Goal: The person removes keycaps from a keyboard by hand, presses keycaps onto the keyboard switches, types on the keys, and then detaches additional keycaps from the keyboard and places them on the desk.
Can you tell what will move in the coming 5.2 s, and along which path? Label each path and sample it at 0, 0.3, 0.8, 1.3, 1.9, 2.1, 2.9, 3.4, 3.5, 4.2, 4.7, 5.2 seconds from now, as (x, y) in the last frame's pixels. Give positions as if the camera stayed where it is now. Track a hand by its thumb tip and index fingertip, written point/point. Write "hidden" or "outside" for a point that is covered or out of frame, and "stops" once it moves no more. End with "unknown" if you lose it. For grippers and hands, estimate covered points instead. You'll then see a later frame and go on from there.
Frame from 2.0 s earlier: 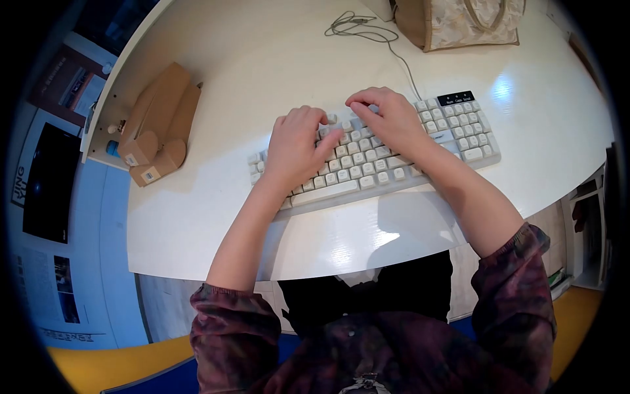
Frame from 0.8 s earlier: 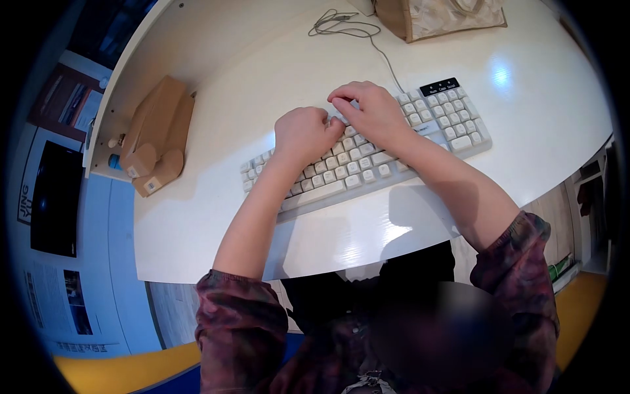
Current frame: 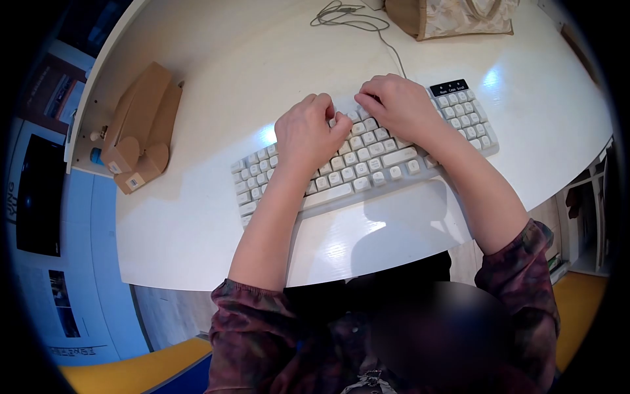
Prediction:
white keycap: hidden (336, 104) (336, 104) (336, 104) (336, 104) (336, 104) (336, 104) (331, 102) (322, 101) (324, 127) stops
left hand: (339, 117)/(326, 121) (342, 116)/(329, 121) (333, 109)/(329, 113) (345, 126)/(336, 123) (337, 125)/(336, 119) (338, 125)/(337, 119) (325, 118)/(320, 98) (329, 109)/(326, 99) (320, 110)/(318, 100) (323, 134)/(323, 125) (323, 135)/(322, 127) (322, 136)/(319, 128)
right hand: (360, 99)/(368, 102) (355, 110)/(364, 109) (355, 104)/(363, 106) (352, 106)/(364, 108) (353, 107)/(365, 110) (353, 108)/(366, 109) (346, 115)/(363, 111) (346, 111)/(364, 113) (347, 112)/(364, 113) (347, 112)/(358, 110) (337, 135)/(331, 130) (336, 136)/(331, 129)

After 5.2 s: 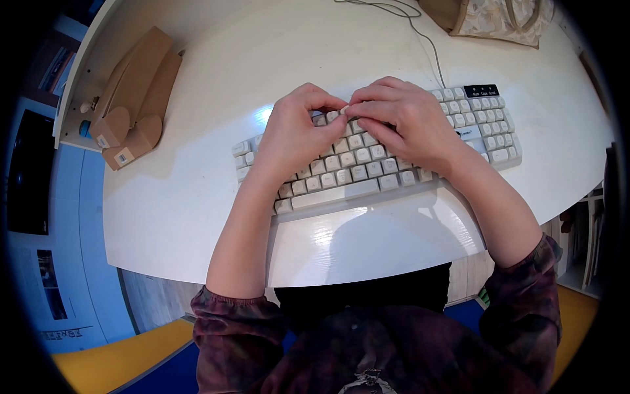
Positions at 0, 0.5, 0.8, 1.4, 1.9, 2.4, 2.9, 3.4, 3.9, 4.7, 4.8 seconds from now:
left hand: (345, 119)/(341, 111) (346, 116)/(342, 111) (345, 118)/(343, 110) (334, 127)/(337, 116) (339, 123)/(341, 109) (337, 126)/(331, 117) (341, 121)/(335, 112) (338, 123)/(334, 118) (342, 123)/(337, 118) (335, 121)/(333, 118) (341, 126)/(335, 123)

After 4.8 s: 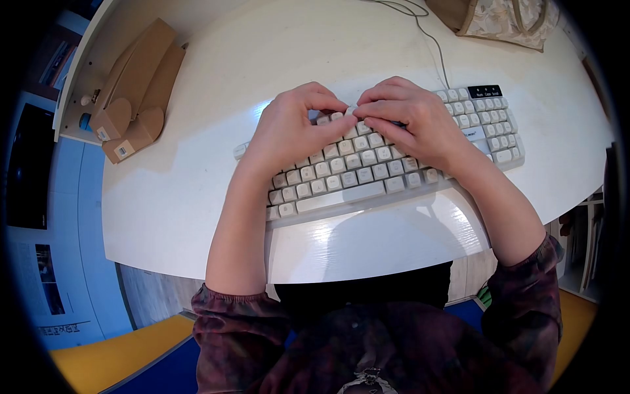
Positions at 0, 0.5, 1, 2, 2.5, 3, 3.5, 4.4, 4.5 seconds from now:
right hand: (370, 122)/(361, 113) (373, 117)/(363, 100) (373, 119)/(363, 105) (373, 119)/(364, 105) (374, 118)/(363, 105) (371, 121)/(363, 113) (373, 120)/(363, 110) (374, 126)/(366, 116) (375, 125)/(365, 115)

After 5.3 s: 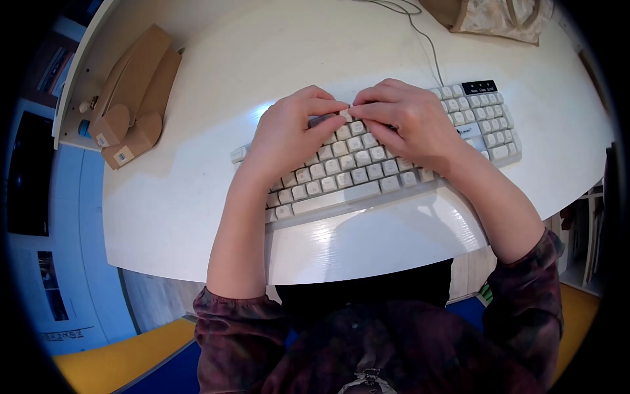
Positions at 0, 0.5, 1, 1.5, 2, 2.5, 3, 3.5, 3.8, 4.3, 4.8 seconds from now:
white keycap: (346, 114) (348, 110) (363, 112) (351, 125) (348, 133) (354, 115) (343, 116) (340, 119) stops
left hand: (341, 121)/(343, 111) (345, 114)/(344, 105) (352, 114)/(353, 75) (345, 126)/(340, 85) (340, 135)/(337, 85) (342, 204)/(319, 109) (344, 205)/(318, 111) (339, 205)/(318, 116) stops
right hand: (368, 122)/(360, 114) (365, 120)/(360, 104) (363, 121)/(360, 102) (356, 136)/(355, 119) (358, 141)/(344, 119) (362, 123)/(358, 105) (348, 120)/(349, 111) (344, 122)/(346, 116) (345, 104)/(347, 102) (351, 119)/(352, 108) (345, 119)/(351, 107)

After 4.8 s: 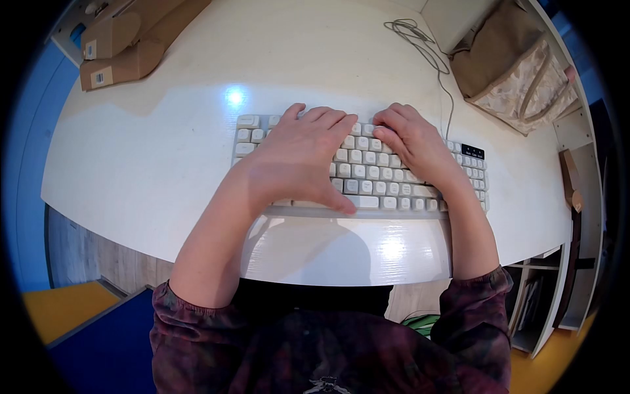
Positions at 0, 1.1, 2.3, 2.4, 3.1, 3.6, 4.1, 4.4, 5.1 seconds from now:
white wired keyboard: (372, 168) (355, 140) (343, 122) stops
white keycap: hidden hidden hidden hidden hidden hidden (358, 154) (356, 168) (358, 172)
left hand: (343, 205)/(351, 118) (361, 152)/(328, 98) (349, 163)/(339, 88) (349, 158)/(340, 88) (356, 153)/(351, 97) (352, 146)/(352, 96) (343, 146)/(351, 95) (337, 145)/(350, 95) (338, 146)/(357, 102)
right hand: (375, 134)/(378, 125) (403, 113)/(406, 110) (369, 160)/(369, 117) (367, 161)/(370, 120) (367, 156)/(371, 125) (372, 145)/(377, 128) (363, 160)/(371, 146) (360, 169)/(365, 141) (357, 148)/(358, 128)

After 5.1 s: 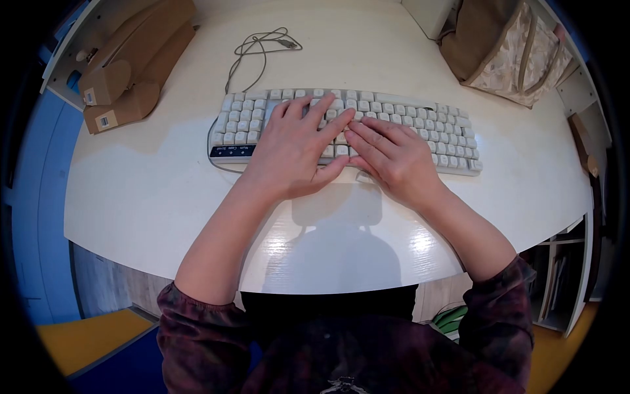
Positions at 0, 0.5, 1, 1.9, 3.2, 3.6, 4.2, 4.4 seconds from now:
white keycap: hidden (351, 163) (348, 181) (343, 193) stops
white keycap: hidden hidden (342, 151) (340, 147) (334, 176) stops
left hand: (339, 156)/(349, 109) (336, 157)/(350, 112) (326, 164)/(347, 112) (327, 165)/(342, 112) (302, 116)/(291, 89) stops
right hand: (358, 155)/(355, 135) (355, 166)/(355, 154) (355, 179)/(355, 163) (344, 151)/(342, 139) (331, 158)/(329, 140) (330, 159)/(328, 140) (321, 158)/(317, 134) (322, 156)/(318, 133)

